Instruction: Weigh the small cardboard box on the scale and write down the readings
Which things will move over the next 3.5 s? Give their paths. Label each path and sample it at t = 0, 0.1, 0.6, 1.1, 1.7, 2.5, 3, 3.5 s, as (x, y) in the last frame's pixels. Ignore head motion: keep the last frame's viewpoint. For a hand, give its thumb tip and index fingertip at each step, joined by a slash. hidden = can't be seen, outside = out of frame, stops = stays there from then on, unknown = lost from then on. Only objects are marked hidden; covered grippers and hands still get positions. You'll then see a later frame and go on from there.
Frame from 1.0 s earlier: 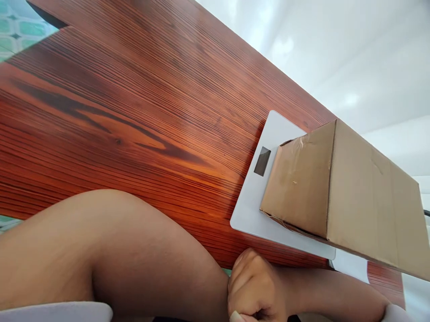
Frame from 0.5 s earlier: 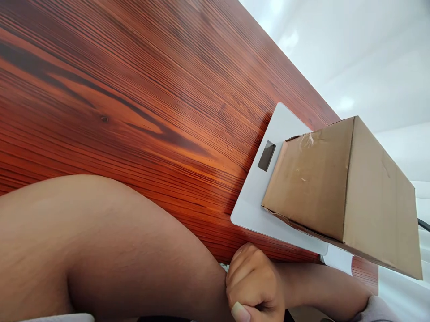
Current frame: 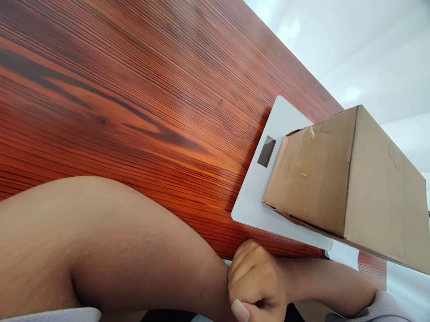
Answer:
left hand: (253, 281)/(245, 297) (250, 286)/(243, 298) (255, 285)/(245, 296) (249, 294)/(246, 298) (252, 288)/(246, 297) (254, 307)/(256, 287) (249, 303)/(257, 289) (257, 254)/(262, 257)
right hand: (227, 318)/(253, 309) (231, 316)/(255, 307) (219, 320)/(250, 304) (220, 320)/(250, 305) outside/(250, 305) outside/(248, 308) (231, 315)/(254, 308) (227, 315)/(253, 305)

